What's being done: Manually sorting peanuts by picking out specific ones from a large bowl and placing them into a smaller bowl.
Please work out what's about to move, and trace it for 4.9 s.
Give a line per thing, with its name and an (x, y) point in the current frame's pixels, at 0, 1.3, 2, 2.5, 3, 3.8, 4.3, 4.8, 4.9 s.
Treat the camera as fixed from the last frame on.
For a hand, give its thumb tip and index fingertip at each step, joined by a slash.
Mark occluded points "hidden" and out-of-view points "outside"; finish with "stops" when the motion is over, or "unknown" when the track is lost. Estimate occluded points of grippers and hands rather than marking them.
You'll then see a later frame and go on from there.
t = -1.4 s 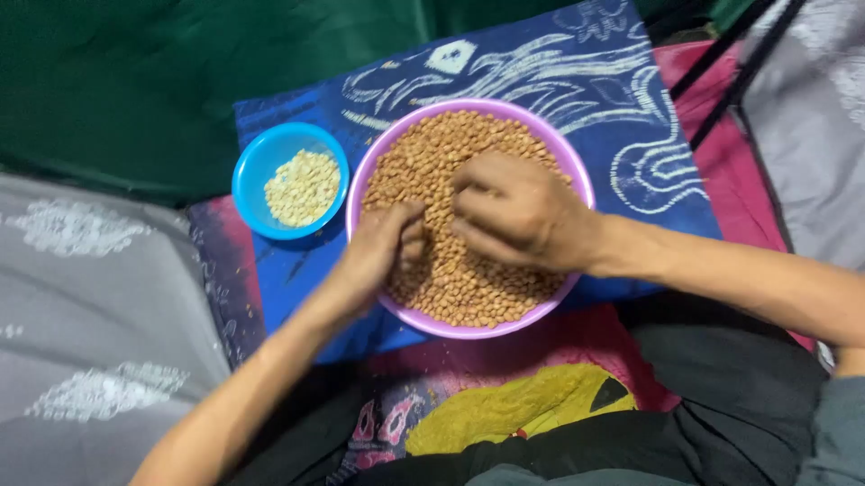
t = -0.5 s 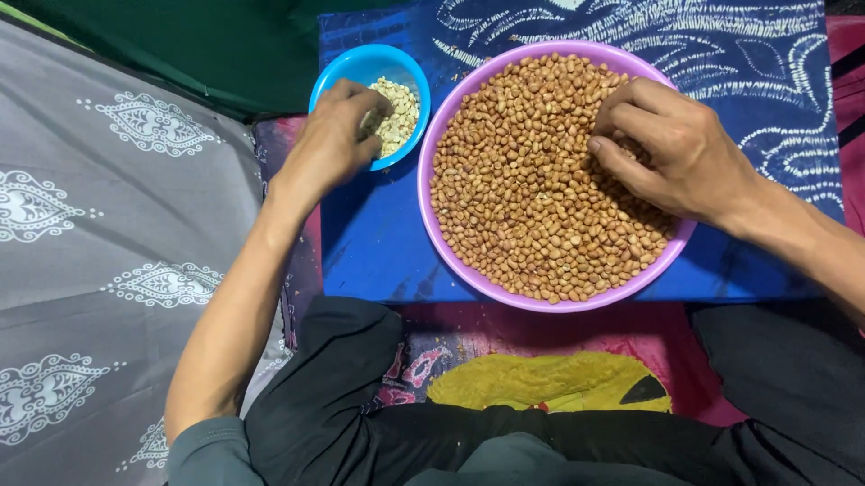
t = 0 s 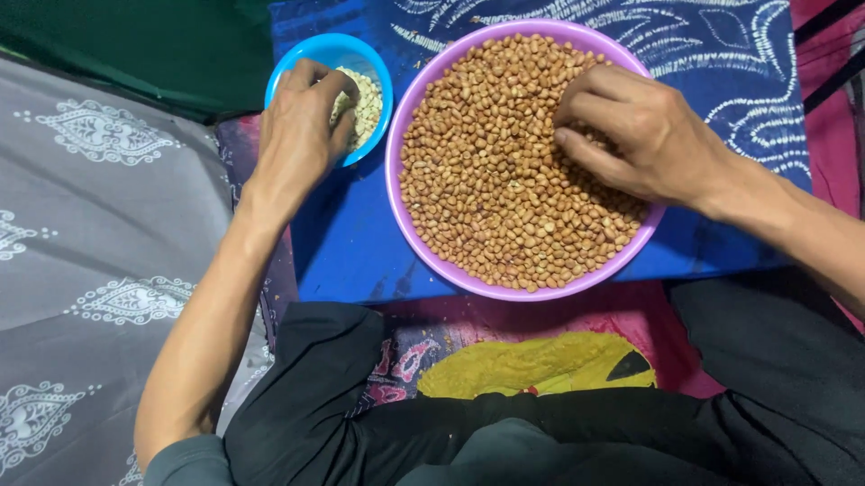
left hand: (346, 116)/(350, 95) (490, 180)/(503, 163) (496, 178)/(498, 174) (503, 187)/(498, 188) (501, 188)/(500, 192) (481, 174)/(480, 170) (334, 85)/(331, 86) (352, 119)/(347, 110) (351, 118)/(346, 109)
right hand: (564, 133)/(568, 128) (518, 177)/(522, 169) (514, 179)/(520, 169) (507, 182)/(500, 172) (513, 188)/(504, 179) (519, 182)/(511, 175) (559, 99)/(570, 80) (545, 103)/(564, 82) (544, 104)/(565, 81)

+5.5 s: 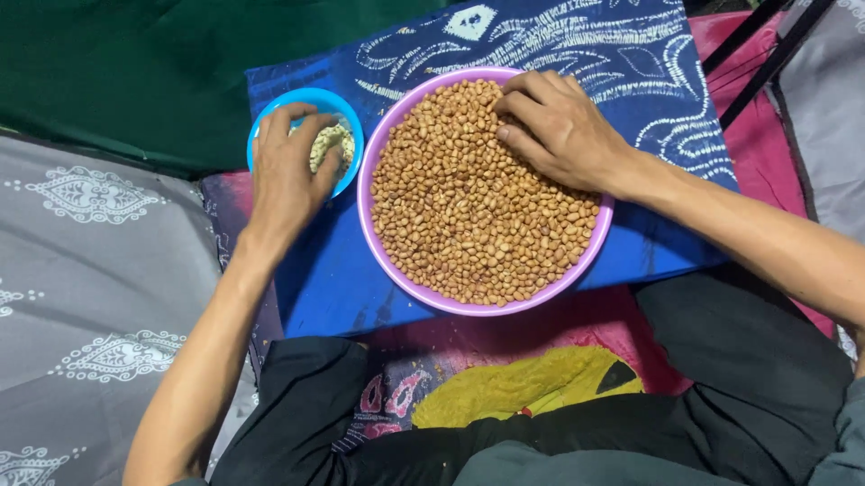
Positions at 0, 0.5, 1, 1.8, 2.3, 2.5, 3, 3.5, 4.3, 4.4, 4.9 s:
handful of brown peanuts: hidden hidden hidden (477, 159) (464, 197) hidden hidden hidden hidden hidden hidden
handful of brown peanuts: hidden hidden hidden hidden hidden hidden hidden (473, 154) (470, 171) (470, 177) hidden
left hand: (338, 154)/(333, 120) (432, 208)/(404, 145) (456, 216)/(419, 132) (427, 206)/(421, 153) (417, 190)/(427, 170) (407, 189)/(424, 179) (415, 182)/(406, 141) (414, 190)/(418, 147) (415, 198)/(420, 153) (420, 200)/(421, 152) (451, 225)/(451, 176)
right hand: (500, 128)/(500, 110) (492, 126)/(487, 126) (474, 120)/(464, 150) (469, 137)/(471, 154) (483, 175)/(461, 190) (473, 220)/(460, 228) (472, 106)/(468, 101) (474, 97)/(465, 122) (479, 141)/(440, 163) (486, 160)/(443, 165) (504, 186)/(484, 185)

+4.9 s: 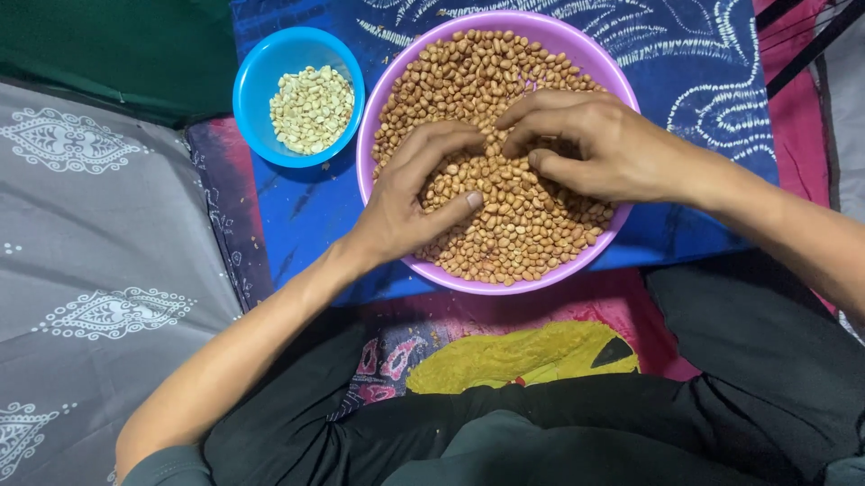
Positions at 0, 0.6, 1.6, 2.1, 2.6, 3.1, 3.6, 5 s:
left hand: (479, 199)/(483, 143) (478, 197)/(485, 156) (484, 193)/(493, 154) (496, 197)/(500, 157) (493, 198)/(496, 160) (519, 257)/(540, 178) (516, 209)/(536, 167) (408, 115)/(398, 86)
right hand: (542, 158)/(517, 155) (525, 161)/(510, 156) (510, 169)/(526, 174) (515, 164)/(526, 157) (534, 151)/(539, 147) (538, 123)/(547, 122) (542, 120)/(554, 115) (548, 117)/(547, 112)

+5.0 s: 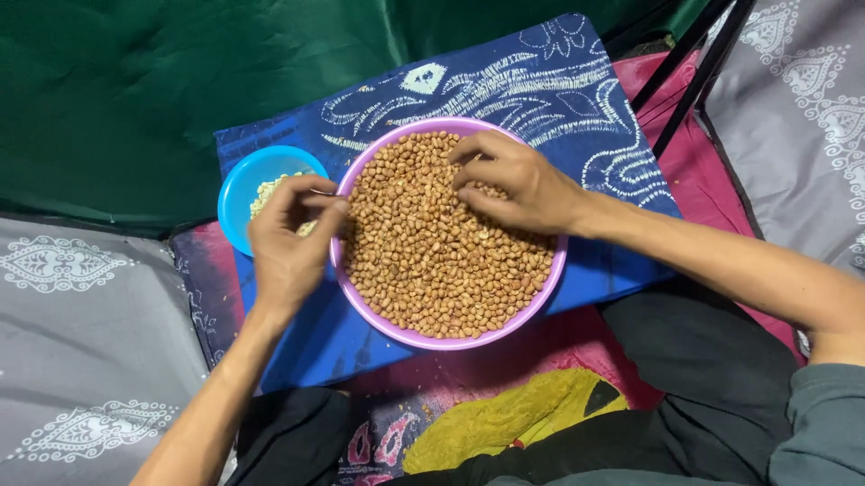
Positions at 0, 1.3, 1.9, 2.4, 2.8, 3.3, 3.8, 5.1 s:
pale peanut: hidden hidden hidden hidden hidden (465, 215) (460, 209) (465, 186)
left hand: (347, 207)/(335, 187) (356, 223)/(356, 210) (466, 238)/(465, 231) (454, 232)/(457, 231) (455, 229)/(453, 227) (431, 230)/(436, 219) (432, 223)/(434, 218) (292, 204)/(286, 183)
right hand: (460, 191)/(460, 188) (480, 216)/(475, 210) (499, 230)/(496, 222) (485, 239)/(489, 221) (479, 237)/(484, 222) (475, 220)/(472, 213) (467, 214)/(461, 210) (474, 190)/(463, 182)

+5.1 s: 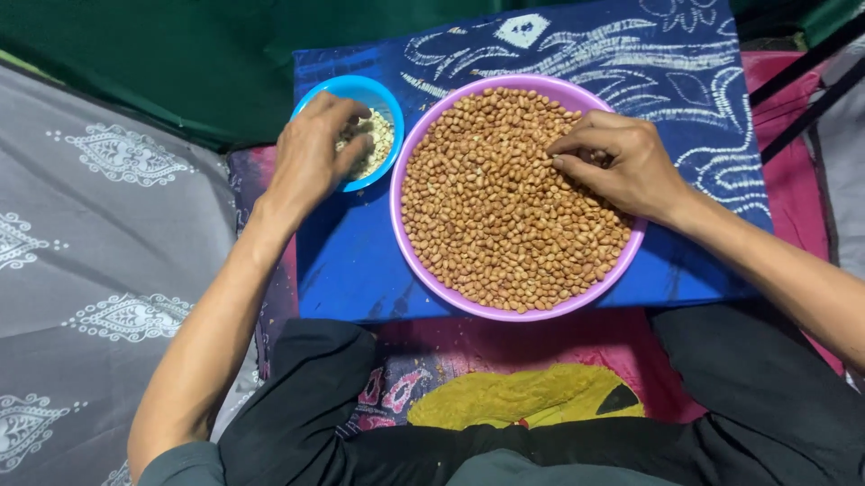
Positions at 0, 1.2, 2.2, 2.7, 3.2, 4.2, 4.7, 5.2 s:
left hand: (366, 139)/(365, 116) (502, 198)/(509, 184) (332, 143)/(332, 135) (341, 152)/(340, 139) (345, 150)/(341, 138) (509, 193)/(516, 183) (518, 200)/(520, 196) (490, 192)/(492, 190)
right hand: (560, 163)/(551, 153) (515, 192)/(511, 184) (561, 203)/(551, 198) (567, 213)/(556, 205) (541, 210)/(553, 205) (533, 189)/(537, 193) (528, 195)/(530, 197) (545, 177)/(552, 175)

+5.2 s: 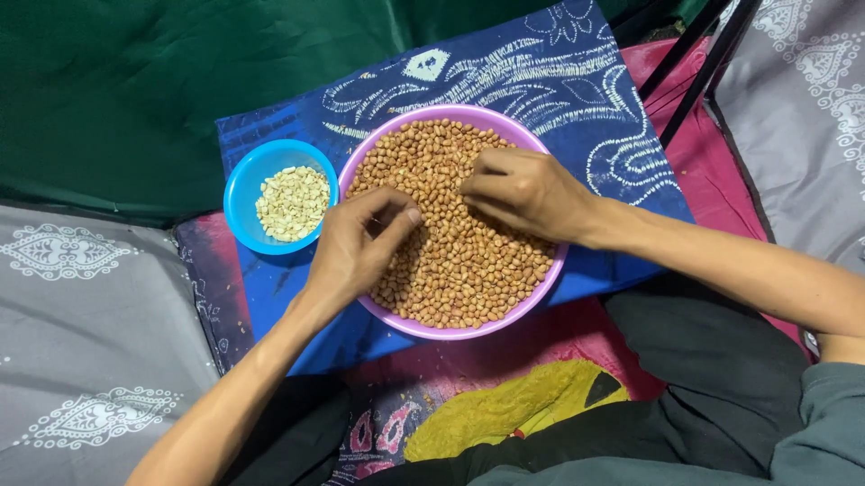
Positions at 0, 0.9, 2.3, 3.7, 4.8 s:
left hand: (415, 219)/(418, 217) (288, 203)/(282, 196) (406, 206)/(402, 207) (427, 241)/(395, 166) (407, 203)/(409, 188)
right hand: (467, 195)/(474, 192) (485, 177)/(477, 171) (470, 191)/(467, 185) (439, 150)/(427, 174) (425, 194)/(424, 179)

